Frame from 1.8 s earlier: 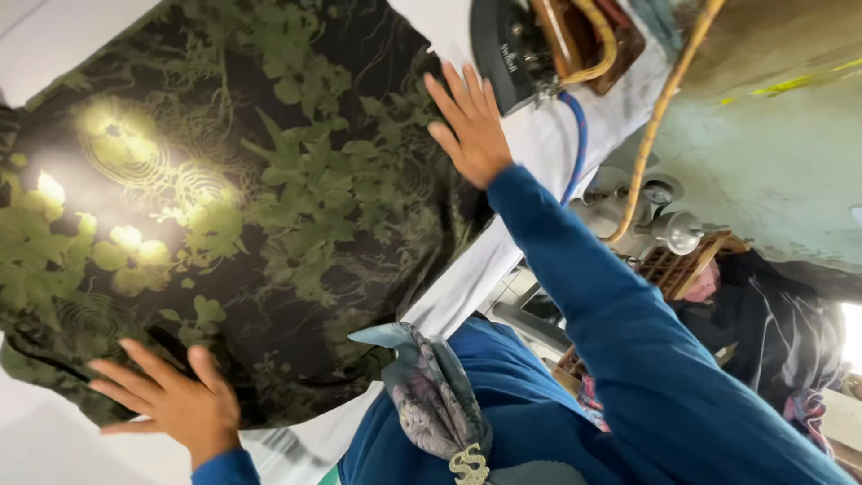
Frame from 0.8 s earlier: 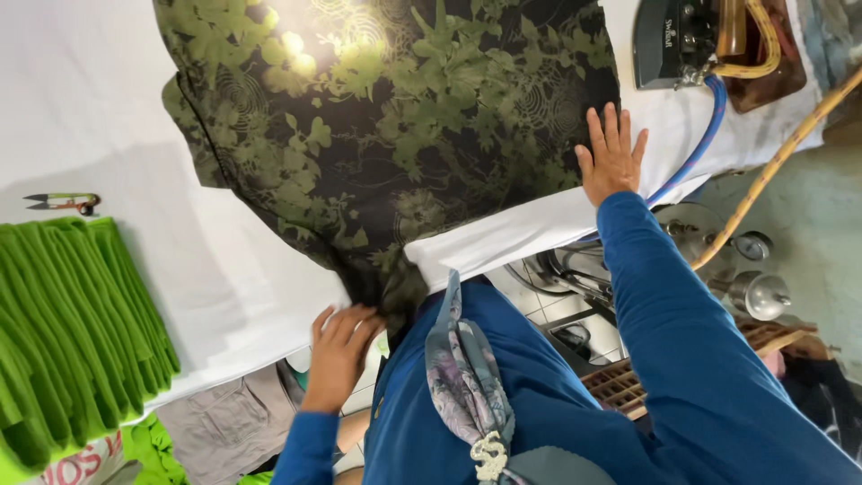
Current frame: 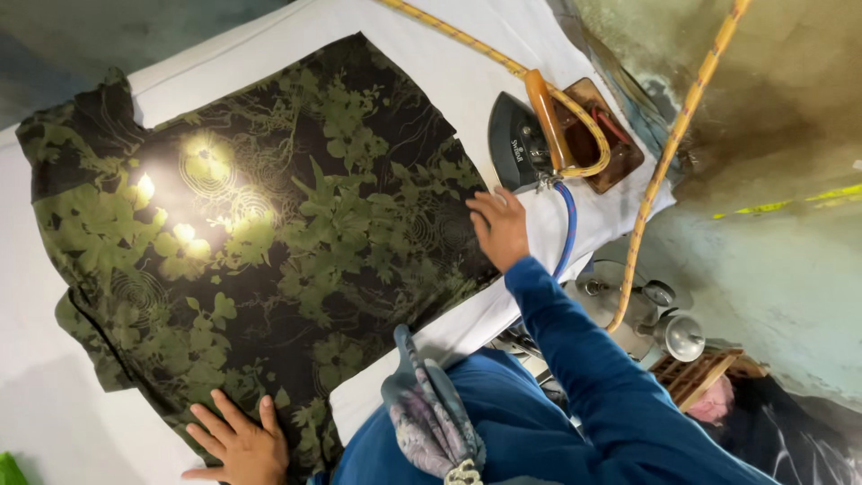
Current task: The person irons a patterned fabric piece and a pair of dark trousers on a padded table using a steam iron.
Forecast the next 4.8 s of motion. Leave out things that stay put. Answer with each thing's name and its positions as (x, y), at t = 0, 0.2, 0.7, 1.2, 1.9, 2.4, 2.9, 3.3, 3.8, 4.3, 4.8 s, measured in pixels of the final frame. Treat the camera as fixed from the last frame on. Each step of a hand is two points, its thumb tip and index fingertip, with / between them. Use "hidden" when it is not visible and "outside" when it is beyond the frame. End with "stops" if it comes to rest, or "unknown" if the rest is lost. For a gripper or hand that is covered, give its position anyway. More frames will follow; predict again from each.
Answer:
dark green floral shirt: (269, 249) (269, 236) (269, 225) (267, 222) (268, 223) (256, 212) (259, 216) (259, 215) (252, 220) stops
left hand: (271, 407)/(214, 402) (240, 375)/(183, 371) (234, 330)/(180, 324) (235, 326)/(183, 322) (236, 325)/(180, 320) (233, 326)/(179, 320) (232, 328)/(180, 323) (232, 329)/(179, 324) (230, 324)/(176, 316) stops
right hand: (476, 220)/(471, 210) (458, 166)/(461, 153) (431, 178)/(432, 179) (472, 156)/(466, 157) (462, 138)/(468, 133) (431, 110)/(428, 115) (375, 61)/(381, 57) (380, 38)/(382, 23) (414, 72)/(417, 58) (437, 100)/(428, 93) (430, 108)/(424, 102)

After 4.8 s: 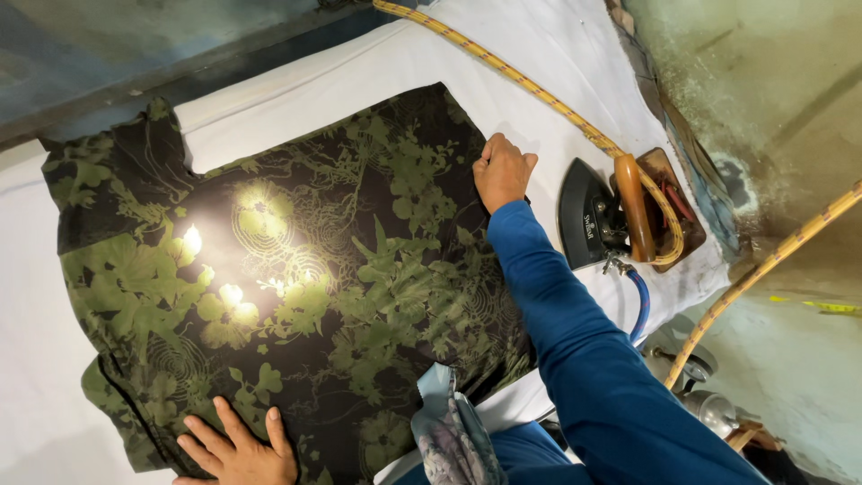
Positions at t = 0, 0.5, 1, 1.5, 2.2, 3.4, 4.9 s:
dark green floral shirt: (303, 290) (306, 291) (290, 267) (296, 257) (299, 257) (334, 262) (309, 283)
left hand: (276, 417)/(218, 405) (276, 411)/(223, 406) (464, 160)/(488, 141) (465, 142)/(471, 131) (476, 120)/(472, 118) (556, 269)/(546, 219) (348, 451)/(295, 438)
right hand: (494, 172)/(491, 168) (530, 156)/(531, 149) (507, 229)/(515, 228) (528, 219)/(530, 199) (493, 242)/(503, 218) (555, 332)/(562, 335) (554, 258)/(554, 251)

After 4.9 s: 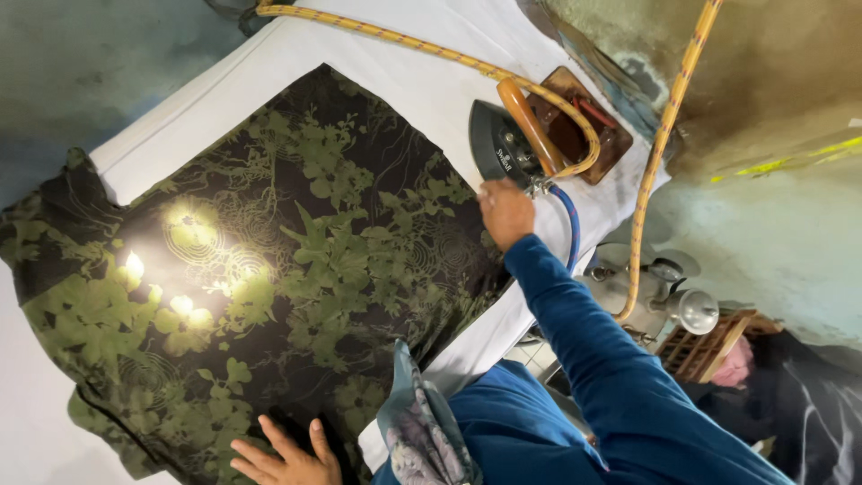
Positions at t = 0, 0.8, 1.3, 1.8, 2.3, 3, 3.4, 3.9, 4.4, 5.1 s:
dark green floral shirt: (256, 290) (269, 283) (278, 290) (278, 290) (278, 290) (278, 290) (271, 308) (287, 285) (257, 304) (265, 295)
steam iron with wooden handle: (512, 141) (512, 141) (511, 143) (361, 185) (317, 79) (90, 307) (123, 353) (192, 388) (384, 230) (426, 280)
left hand: (316, 427)/(263, 426) (309, 441)/(264, 438) (295, 465)/(262, 455) unknown
right hand: (483, 205)/(483, 199) (461, 191)/(474, 157) (510, 143)/(519, 125) (375, 179)/(363, 153) (327, 74)/(315, 56) (102, 287)/(90, 277) (117, 338)/(96, 332) (198, 387)/(194, 376) (403, 235)/(392, 213) (446, 289)/(439, 280)

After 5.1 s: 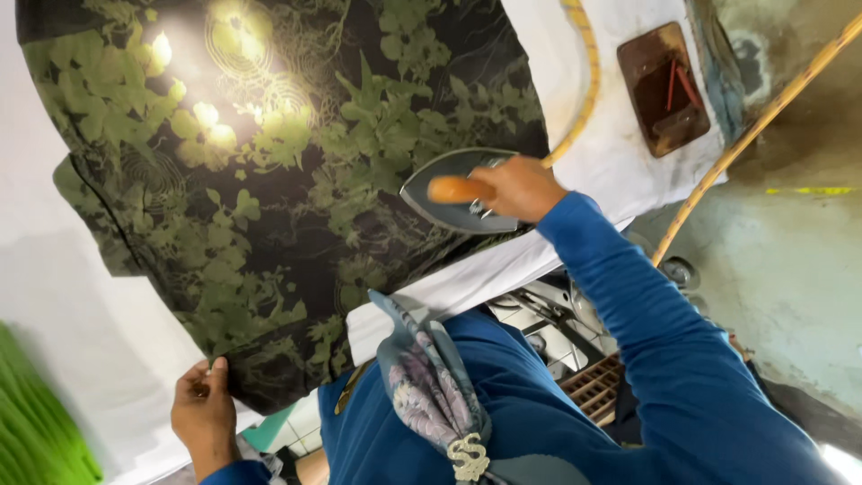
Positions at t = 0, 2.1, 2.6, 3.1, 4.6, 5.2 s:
dark green floral shirt: (283, 155) hidden hidden (291, 151) (278, 108) (287, 100)
steam iron with wooden handle: (465, 191) (659, 69) (657, 79) stops
right hand: (486, 206)/(480, 194) (673, 50)/(734, 26) (705, 67)/(715, 69) (553, 197)/(562, 171) (492, 110)/(512, 73) (228, 198)/(204, 177)

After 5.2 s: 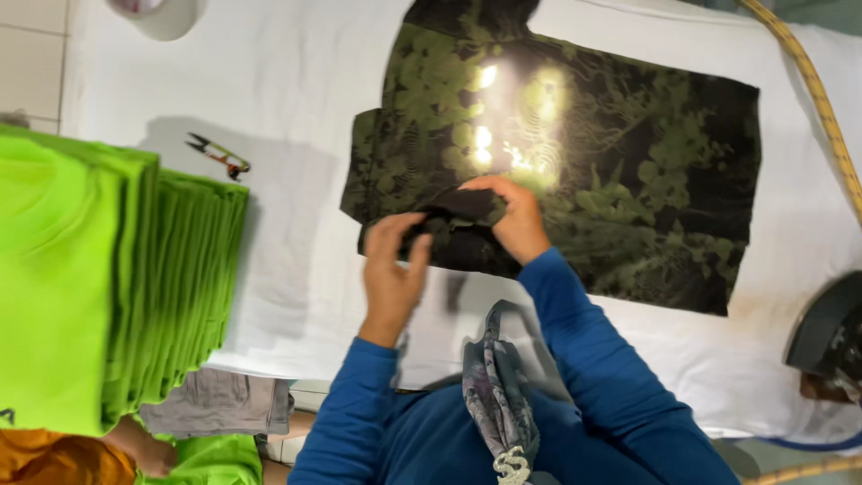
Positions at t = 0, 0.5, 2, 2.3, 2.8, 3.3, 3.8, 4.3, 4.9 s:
dark green floral shirt: (552, 168) (540, 163) (543, 158) (543, 160) (547, 164) (544, 163) (547, 163) (545, 155) (537, 150)
left hand: (425, 242)/(421, 223) (380, 256)/(374, 227) (506, 204)/(526, 194) (498, 202)/(489, 196) (575, 284)/(583, 246) (483, 236)/(457, 195) (474, 235)/(445, 185) (469, 232)/(441, 181) (438, 148)/(458, 161)
right hand: (468, 214)/(467, 191) (472, 149)/(466, 137) (711, 256)/(716, 243) (717, 253)/(719, 250) (691, 285)/(731, 275) (677, 281)/(720, 269) (456, 174)/(453, 168) (460, 147)/(466, 131) (492, 117)/(492, 104)

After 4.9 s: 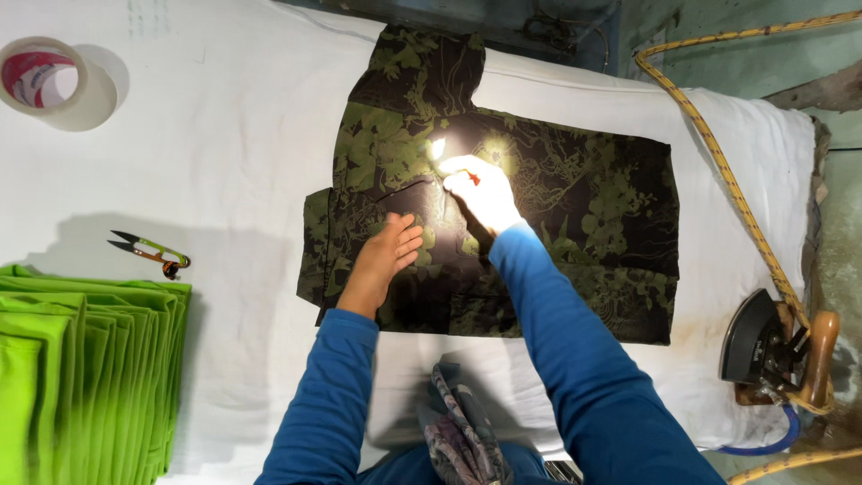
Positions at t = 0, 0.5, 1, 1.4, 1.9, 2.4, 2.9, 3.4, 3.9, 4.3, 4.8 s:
dark green floral shirt: (492, 216) (502, 221) (504, 220) (509, 216) (498, 223) (505, 238) (508, 262) (515, 251) (509, 258) stops
left hand: (395, 219)/(414, 225) (385, 247)/(367, 237) (393, 256)/(354, 205) (418, 234)/(396, 197) (342, 161)/(335, 162) (344, 178)/(342, 168) (332, 179)/(344, 174) (339, 179)/(351, 180) (427, 215)/(417, 183) (481, 291)/(478, 265) (469, 294)/(474, 271)
right hand: (446, 189)/(444, 175) (483, 251)/(481, 258) (476, 247)/(486, 250) (477, 237)/(490, 224) (643, 155)/(635, 128) (686, 217)/(671, 209) (590, 222)/(586, 207) (466, 295)/(458, 279) (468, 331)/(464, 321) (658, 294)/(659, 280) (663, 278)/(673, 259)

